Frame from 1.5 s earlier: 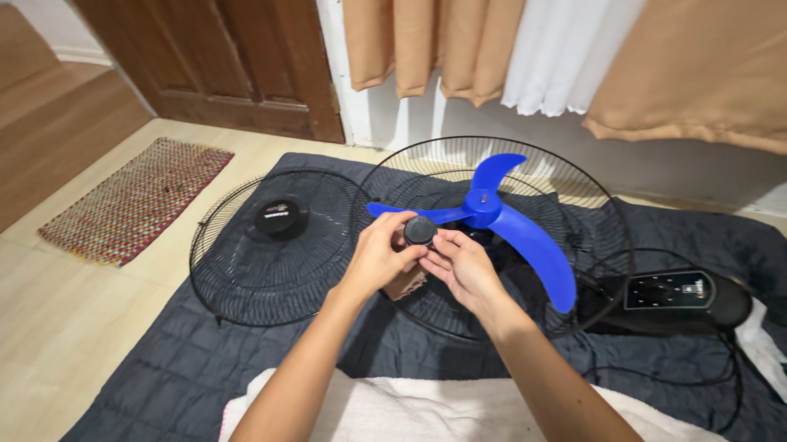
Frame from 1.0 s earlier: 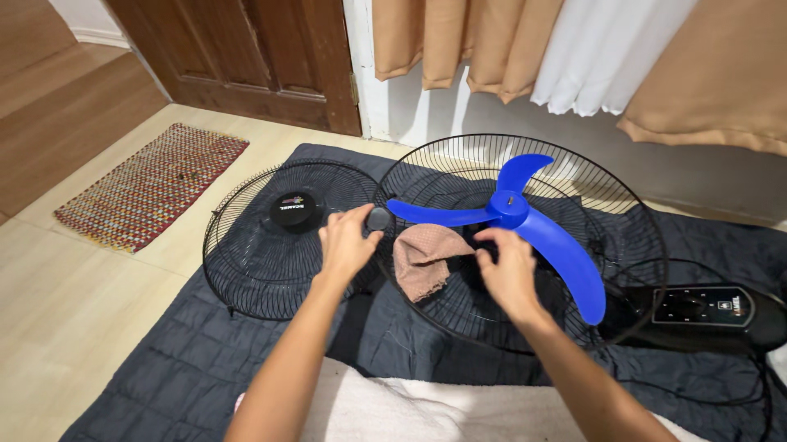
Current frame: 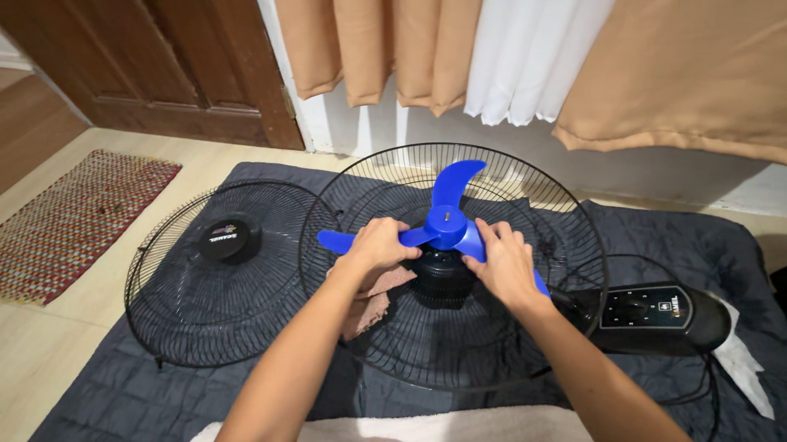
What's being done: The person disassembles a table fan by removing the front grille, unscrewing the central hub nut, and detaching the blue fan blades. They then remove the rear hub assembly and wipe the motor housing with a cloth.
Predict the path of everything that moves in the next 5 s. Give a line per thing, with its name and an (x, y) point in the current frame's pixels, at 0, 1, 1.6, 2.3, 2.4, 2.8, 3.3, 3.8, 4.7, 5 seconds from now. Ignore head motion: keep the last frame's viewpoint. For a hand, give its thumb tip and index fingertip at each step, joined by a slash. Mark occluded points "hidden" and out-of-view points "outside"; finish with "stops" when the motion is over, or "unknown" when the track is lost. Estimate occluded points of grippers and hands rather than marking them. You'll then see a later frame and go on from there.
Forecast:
left hand: (417, 256)/(408, 235) (435, 219)/(413, 229) (437, 221)/(417, 228) (427, 261)/(419, 250) (427, 266)/(416, 258) (401, 225)/(415, 200) (407, 230)/(427, 212) (433, 287)/(408, 256) (429, 256)/(415, 239) (433, 247)/(429, 245)
right hand: (466, 262)/(478, 220) (450, 215)/(472, 225) (449, 216)/(471, 223) (441, 220)/(470, 210) (440, 219)/(456, 210) (442, 217)/(452, 200) (446, 218)/(472, 197) (445, 217)/(462, 213) (448, 214)/(450, 209) (448, 213)/(446, 209)

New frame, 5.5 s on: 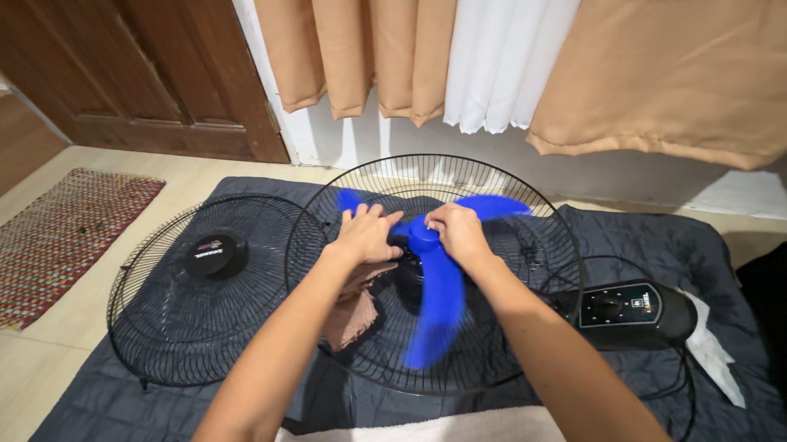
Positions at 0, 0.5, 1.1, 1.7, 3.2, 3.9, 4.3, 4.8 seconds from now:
blue three-blade fan propeller: (424, 233) (424, 238) (421, 237) (412, 221) (219, 258) (272, 271) (313, 315) (313, 315)
left hand: (398, 257)/(398, 215) (400, 261)/(398, 237) (400, 267)/(396, 239) (392, 251)/(381, 213) (238, 277)/(217, 275) (298, 240)/(295, 220) (382, 263)/(381, 243) (381, 268)/(381, 246)
right hand: (430, 223)/(428, 218) (432, 231)/(427, 222) (431, 241)/(427, 229) (429, 223)/(424, 207) (421, 260)/(440, 227) (416, 265)/(431, 237) stops

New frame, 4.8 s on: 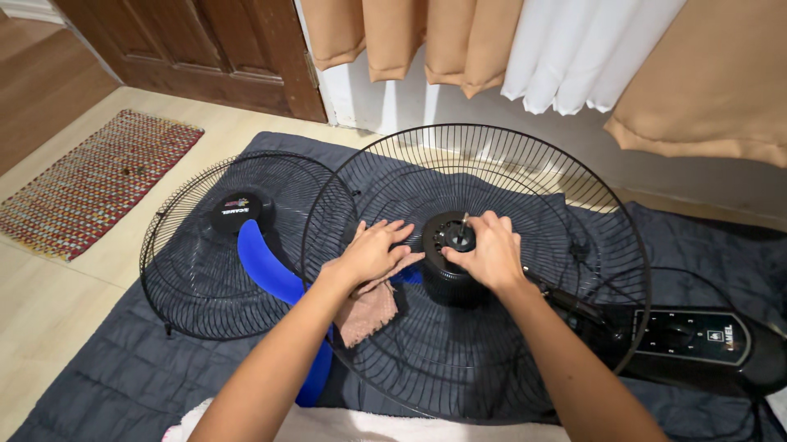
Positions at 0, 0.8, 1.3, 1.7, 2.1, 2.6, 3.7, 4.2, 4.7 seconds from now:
left hand: (406, 251)/(410, 227) (401, 251)/(407, 226) (401, 253)/(408, 227) (404, 253)/(409, 228) (404, 253)/(409, 228) (402, 254)/(409, 227) (442, 254)/(439, 241) (467, 256)/(438, 232) (441, 249)/(456, 225)
right hand: (446, 255)/(468, 226) (456, 255)/(466, 226) (465, 242)/(474, 214) (459, 259)/(458, 209) (449, 256)/(464, 207) (475, 252)/(454, 215) (479, 244)/(467, 210) stops

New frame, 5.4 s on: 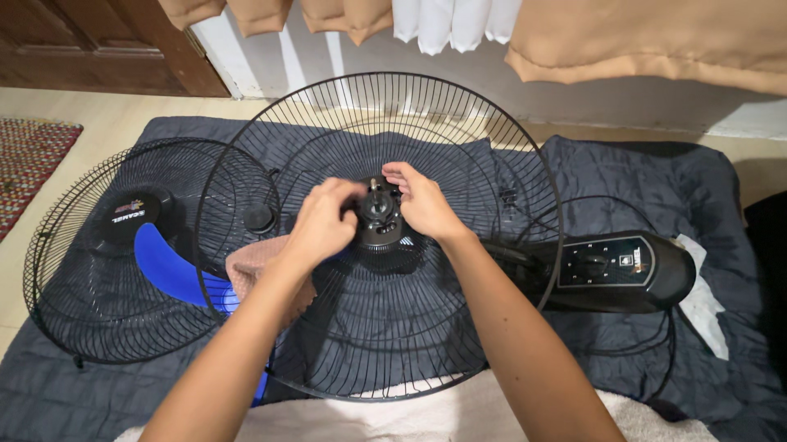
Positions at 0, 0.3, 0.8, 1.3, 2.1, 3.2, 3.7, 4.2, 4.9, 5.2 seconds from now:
black grille lock ring nut: (378, 207) (378, 204) (378, 206) (379, 207) (380, 202) (378, 191) (379, 189) (380, 188) (383, 197) (380, 201)
left hand: (348, 212)/(364, 191) (350, 214)/(362, 205) (341, 217)/(365, 184) (341, 217)/(359, 212) (341, 212)/(350, 198) (219, 247)/(218, 214) (215, 235)/(219, 201) (218, 230)/(223, 195) (220, 232)/(228, 203) (219, 232)/(230, 206)
right hand: (408, 202)/(385, 171) (409, 201)/(386, 169) (406, 203)/(386, 170) (400, 208)/(384, 170) (373, 220)/(389, 183) (360, 212)/(383, 166) (365, 211)/(387, 157) (366, 206)/(393, 159) (390, 141)/(385, 149) (361, 149)/(372, 160)

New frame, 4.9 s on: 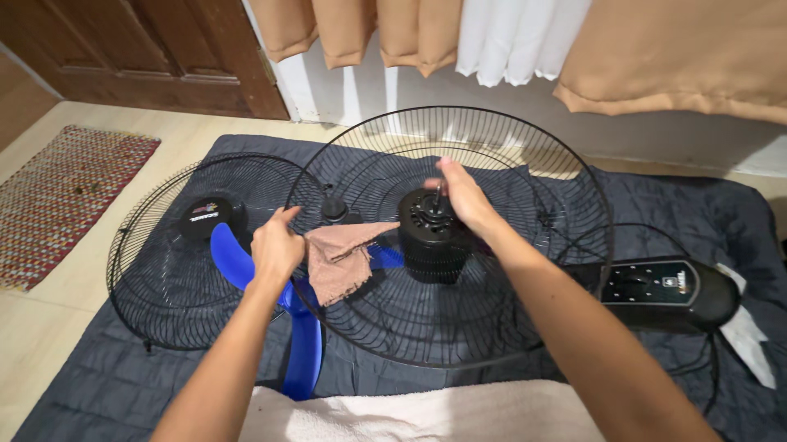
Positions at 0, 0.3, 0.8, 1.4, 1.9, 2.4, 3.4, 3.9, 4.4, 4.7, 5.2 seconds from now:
black grille lock ring nut: (435, 209) (433, 212) (433, 208) (432, 210) (430, 209) (428, 208) (433, 211) (424, 201) (319, 202) (237, 253) (245, 261)
left hand: (288, 232)/(296, 208) (288, 232)/(298, 210) (287, 234)/(296, 211) (283, 235)/(294, 213) (283, 234)/(295, 216) (285, 237)/(296, 219) (422, 227)/(407, 189) (428, 215)/(418, 176) (344, 210)/(324, 174) (252, 262)/(232, 235) (256, 263)/(244, 242)
right hand: (447, 158)/(438, 167) (424, 164)/(427, 176) (423, 170)/(436, 169) (421, 175)/(425, 175) (414, 174)/(427, 177) (421, 219)/(429, 174) (450, 227)/(443, 189) (437, 249)/(442, 195) (436, 245)/(450, 202) (392, 249)/(392, 222) (382, 259)/(378, 234)

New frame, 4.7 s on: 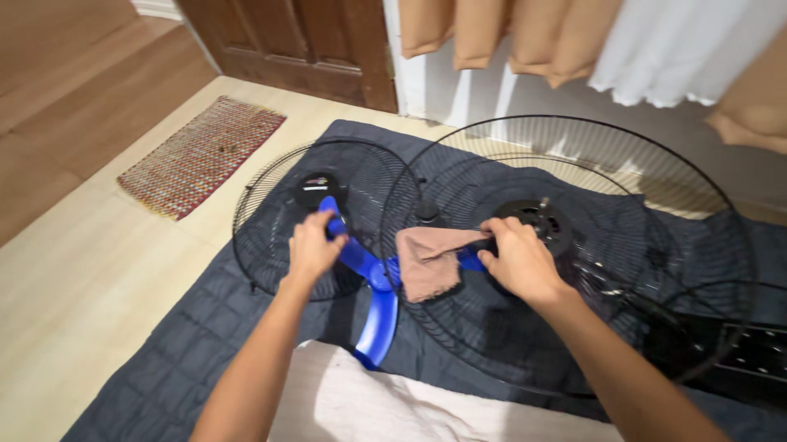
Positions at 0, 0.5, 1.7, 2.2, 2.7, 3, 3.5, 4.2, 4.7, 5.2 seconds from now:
round black blade cap: (425, 210) (425, 210) (348, 237) (343, 245) stops
black grille lock ring nut: (337, 228) (341, 237) (368, 253) stops
pink cleaning cloth: (429, 260) (429, 260) (429, 260) (440, 272) (402, 258) (371, 259) (367, 259) (307, 245) (199, 229) (193, 252)
black wire rear fan grille: (535, 230) (535, 230) (535, 230) (535, 230) (535, 230) (525, 236) (524, 218) (479, 201) (394, 198) (325, 187)
left hand: (346, 239)/(335, 211) (348, 241)/(341, 220) (348, 245)/(351, 226) (451, 263)/(457, 225) (379, 218)/(391, 199) (373, 224)/(352, 212) (369, 240)/(374, 222) (297, 203)/(297, 175) (197, 187)/(185, 157) (179, 225)/(185, 218)
right hand: (481, 256)/(486, 230) (468, 264)/(467, 238) (471, 261)/(466, 242) (485, 265)/(483, 241) (663, 254)/(676, 224) (689, 272)/(766, 239) (716, 277)/(718, 259) (656, 286)/(657, 265) (554, 277)/(561, 263) (529, 255)/(540, 227)

